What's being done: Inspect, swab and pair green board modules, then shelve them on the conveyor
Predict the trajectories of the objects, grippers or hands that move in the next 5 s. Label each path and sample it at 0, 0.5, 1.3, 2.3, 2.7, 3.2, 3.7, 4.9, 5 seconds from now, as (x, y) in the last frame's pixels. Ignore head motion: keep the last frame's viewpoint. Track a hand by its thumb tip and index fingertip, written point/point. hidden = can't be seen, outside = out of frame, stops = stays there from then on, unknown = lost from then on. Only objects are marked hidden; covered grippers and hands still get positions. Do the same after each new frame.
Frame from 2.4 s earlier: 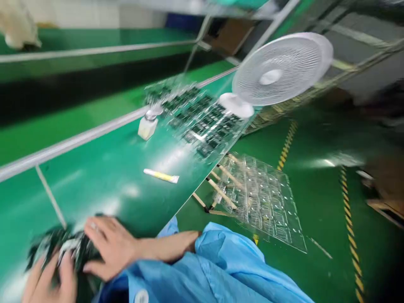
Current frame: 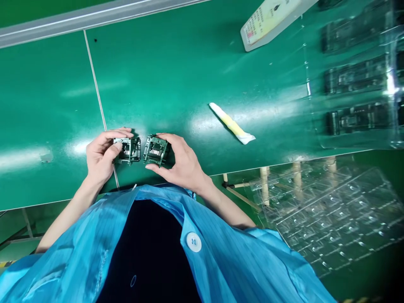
green circuit board module: (128, 149) (134, 152) (125, 150) (113, 160) (121, 160) (117, 165) (120, 165) stops
green circuit board module: (156, 150) (152, 155) (149, 148) (130, 161) (150, 154) (147, 162) stops
left hand: (123, 143)/(125, 136) (142, 145)/(145, 137) (132, 164)/(124, 131) (128, 177)/(119, 143) (129, 176)/(116, 134) (125, 184)/(113, 143) (126, 180)/(112, 145) (130, 181)/(120, 148) (131, 181)/(121, 148)
right hand: (144, 165)/(154, 135) (134, 167)/(137, 138) (143, 161)/(140, 131) (136, 165)/(130, 136) (136, 175)/(143, 135) (139, 180)/(141, 141) (145, 176)/(141, 141) stops

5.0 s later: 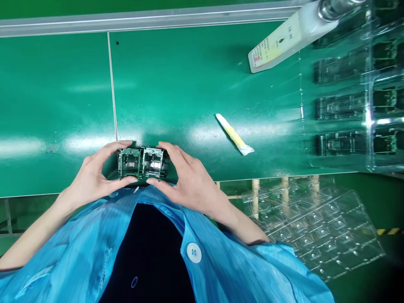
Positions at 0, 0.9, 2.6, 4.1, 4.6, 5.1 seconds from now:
green circuit board module: (129, 162) (114, 134) outside hidden hidden hidden
green circuit board module: (154, 162) (190, 146) hidden hidden hidden hidden
clear plastic tray of modules: (357, 101) (357, 101) (357, 101) hidden hidden outside
left hand: (137, 179)/(131, 145) (107, 149)/(105, 153) (163, 183)/(178, 171) (184, 169)/(191, 158) (165, 176)/(181, 162) (168, 180)/(184, 166)
right hand: (149, 176)/(152, 141) (193, 160)/(188, 163) outside unknown

